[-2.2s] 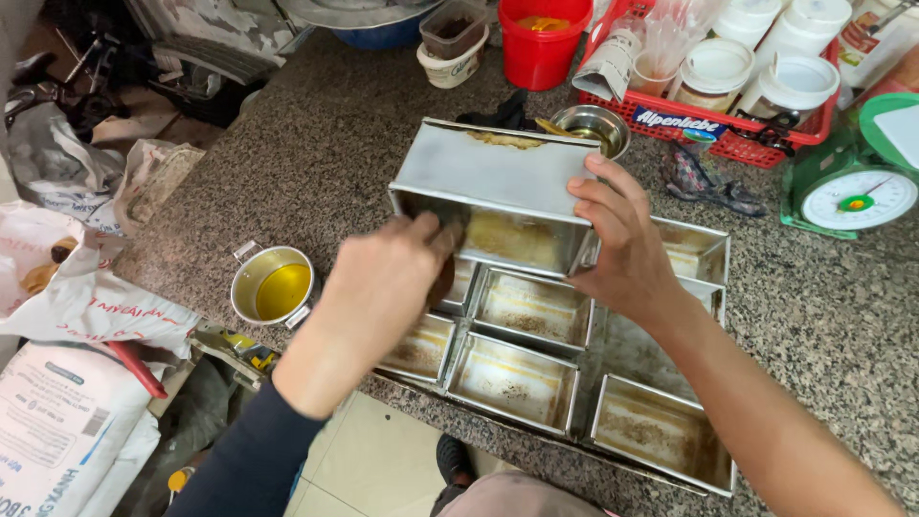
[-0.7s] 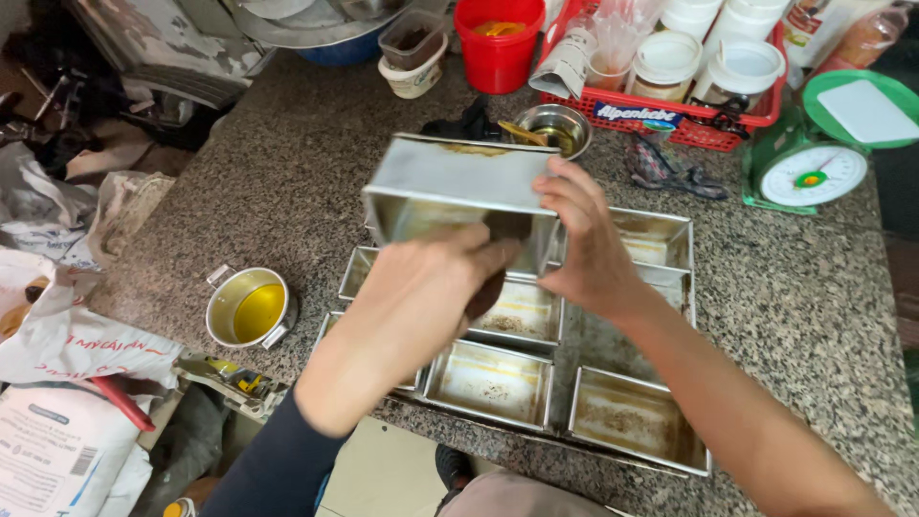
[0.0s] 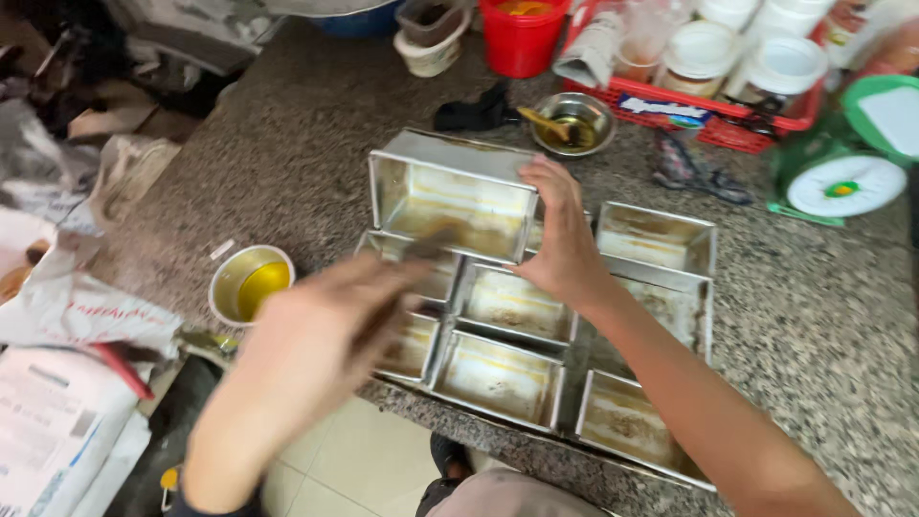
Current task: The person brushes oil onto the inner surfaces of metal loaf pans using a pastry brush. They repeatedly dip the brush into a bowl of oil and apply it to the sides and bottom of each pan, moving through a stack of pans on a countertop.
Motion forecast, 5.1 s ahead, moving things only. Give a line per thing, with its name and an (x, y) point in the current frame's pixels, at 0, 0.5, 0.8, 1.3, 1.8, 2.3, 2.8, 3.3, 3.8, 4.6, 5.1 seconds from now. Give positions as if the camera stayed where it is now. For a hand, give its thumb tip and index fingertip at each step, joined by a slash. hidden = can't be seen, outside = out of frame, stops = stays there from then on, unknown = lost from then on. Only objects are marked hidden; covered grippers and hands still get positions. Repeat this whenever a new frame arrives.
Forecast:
metal loaf pan: (454, 197) (378, 253) (384, 258) (373, 255) (362, 290) (405, 340) (431, 343) (448, 341) (460, 343) (528, 339) (547, 349)
dark wooden pastry brush: (409, 273) (211, 289) (242, 276) (187, 249) (252, 273) (381, 313) (396, 284) (447, 317) (423, 281) (510, 339) (517, 310)
left hand: (395, 318)/(416, 271) (216, 280)/(218, 277) (249, 269)/(238, 283) (189, 251)/(191, 248) (254, 283)/(273, 267) (402, 325)/(404, 312) (421, 292)/(426, 280) (470, 328)/(469, 319) (451, 288)/(451, 276) (545, 346)/(537, 335) (549, 320)/(545, 306)
right hand: (494, 257)/(523, 173) (413, 279)/(443, 205) (408, 281)/(442, 218) (396, 279)/(430, 216) (400, 316)/(411, 227) (455, 341)/(437, 254) (491, 348)/(475, 259) (500, 349)/(483, 258) (520, 355)/(502, 260) (581, 362)/(563, 257) (605, 371)/(587, 268)

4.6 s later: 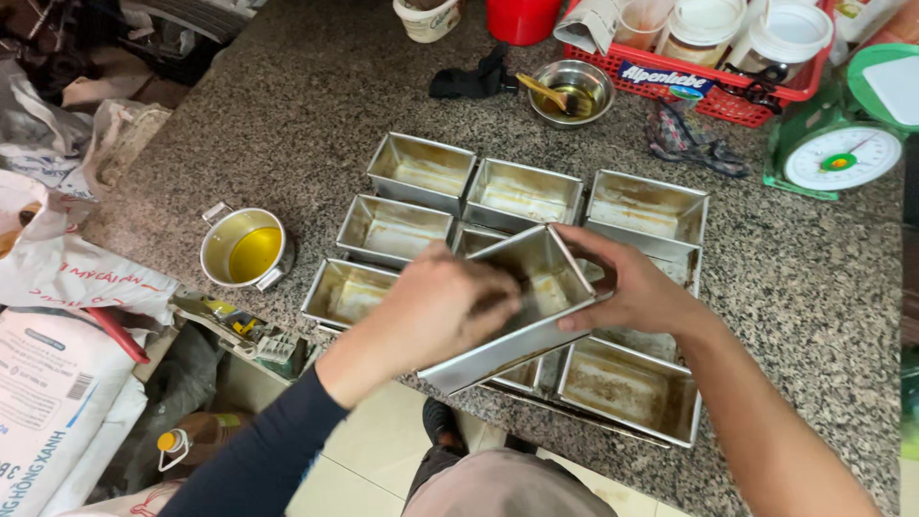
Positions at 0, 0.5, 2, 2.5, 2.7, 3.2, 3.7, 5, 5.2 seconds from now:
metal loaf pan: (514, 309) (533, 318) (583, 317) (607, 315) (598, 316) (580, 299) (533, 300) (511, 325) (515, 322)
dark wooden pastry brush: (491, 302) (497, 271) (553, 297) (542, 321) (537, 302) (534, 326) (456, 293) (463, 224) (444, 265)
left hand: (525, 309)/(519, 299) (528, 281)/(525, 268) (571, 314)/(571, 304) (563, 337)/(561, 334) (555, 316)/(545, 309) (544, 337)/(550, 338) (461, 302)/(464, 296) (491, 248)/(500, 241) (454, 294)/(447, 291)
right hand: (566, 332)/(552, 227) (589, 340)/(576, 239) (652, 349)/(637, 241) (672, 346)/(660, 234) (668, 353)/(648, 231) (623, 339)/(615, 215) (567, 339)/(563, 213) (578, 325)/(528, 224) (580, 325)/(532, 225)

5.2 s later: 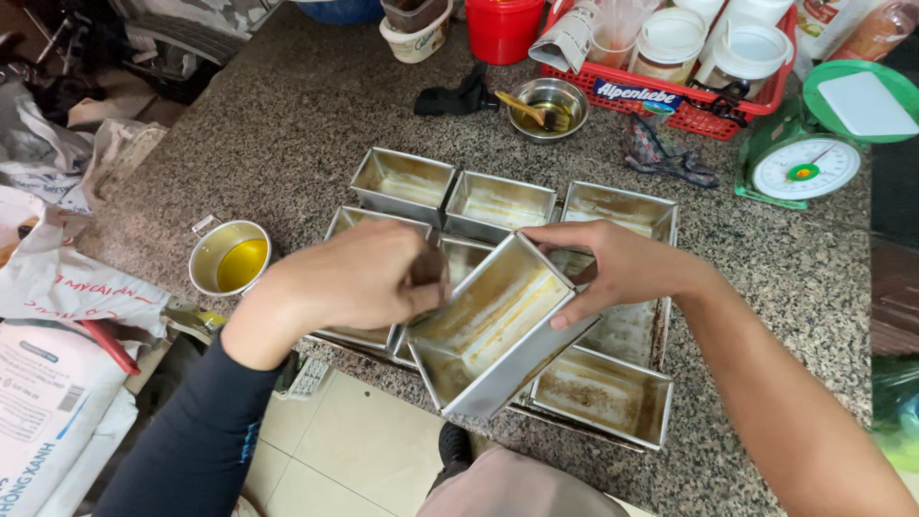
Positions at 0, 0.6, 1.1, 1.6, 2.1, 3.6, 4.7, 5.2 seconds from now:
metal loaf pan: (500, 326) (506, 322) (503, 320) (517, 308) (517, 320) (601, 313) (701, 337) (691, 356)
dark wooden pastry brush: (428, 270) (448, 288) (494, 269) (472, 304) (507, 286) (576, 279) (620, 327) (607, 368)
left hand: (437, 298)/(432, 296) (460, 307)/(448, 303) (526, 279)/(529, 266) (492, 316)/(488, 301) (531, 300)/(529, 292) (598, 297)/(600, 281) (631, 345)/(627, 330) (617, 380)/(617, 377)
right hand: (561, 328)/(516, 232) (565, 330)/(524, 230) (570, 332)/(535, 228) (571, 334)/(547, 223) (575, 339)/(554, 240) (665, 351)/(653, 241) (757, 381)/(746, 252) (740, 392)/(726, 256)

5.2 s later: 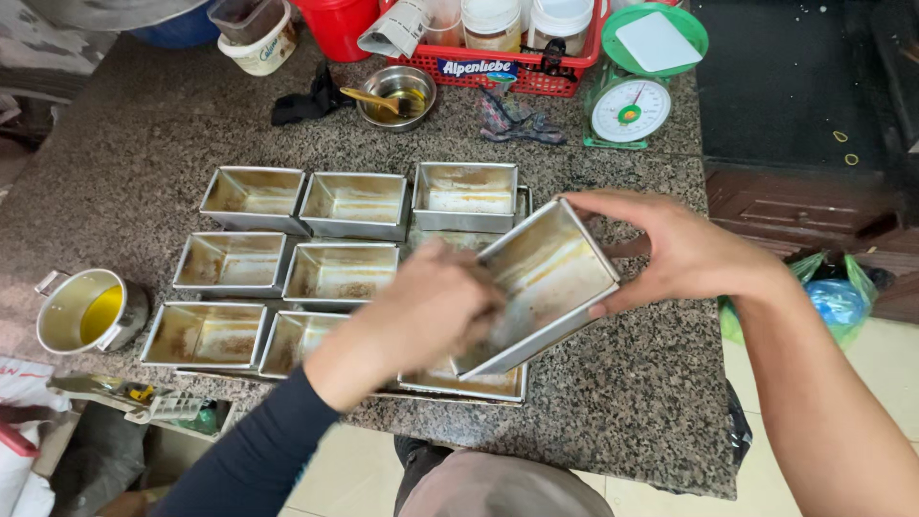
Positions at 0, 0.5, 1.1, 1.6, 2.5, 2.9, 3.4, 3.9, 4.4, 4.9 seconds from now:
metal loaf pan: (534, 287) (481, 255) (488, 269) stops
metal loaf pan: (465, 195) (465, 195) (465, 195) (472, 145) (35, 204) (38, 200) (71, 191) (105, 201) (109, 207) (99, 206)
dark wooden pastry brush: (478, 319) (362, 254) (354, 252) (302, 250) (125, 294) (72, 283) (52, 282) (202, 226) (228, 231) (229, 225)
left hand: (488, 327)/(490, 325) (384, 253)/(382, 241) (372, 248)/(370, 230) (314, 253)/(306, 225) (134, 289)/(130, 293) (77, 273)/(81, 276) (53, 274)/(65, 270) (214, 213)/(216, 205) (232, 212)/(231, 211) (240, 214)/(242, 215)
right hand: (603, 313)/(566, 194) (516, 295)/(535, 215) (519, 241)/(536, 163) (513, 209)/(535, 130) (252, 253)/(288, 186) (253, 251)/(292, 187) (289, 252)/(304, 166) (298, 279)/(320, 184) (297, 280)/(331, 185) (304, 281)/(334, 182)

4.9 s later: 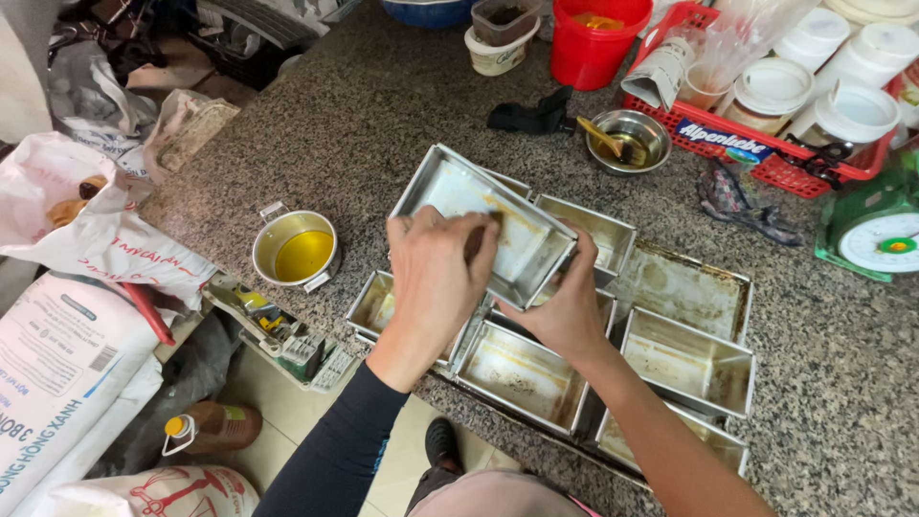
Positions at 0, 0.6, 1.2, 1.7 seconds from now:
metal loaf pan: (484, 225) (494, 219) (495, 215) (494, 210)
dark wooden pastry brush: (478, 238) (498, 259) (493, 239) (487, 245)
left hand: (496, 233)/(491, 232) (522, 257)/(517, 252) (492, 248)/(496, 234) (499, 242)/(498, 234)
right hand: (490, 302)/(566, 220) (504, 293)/(585, 219) stops

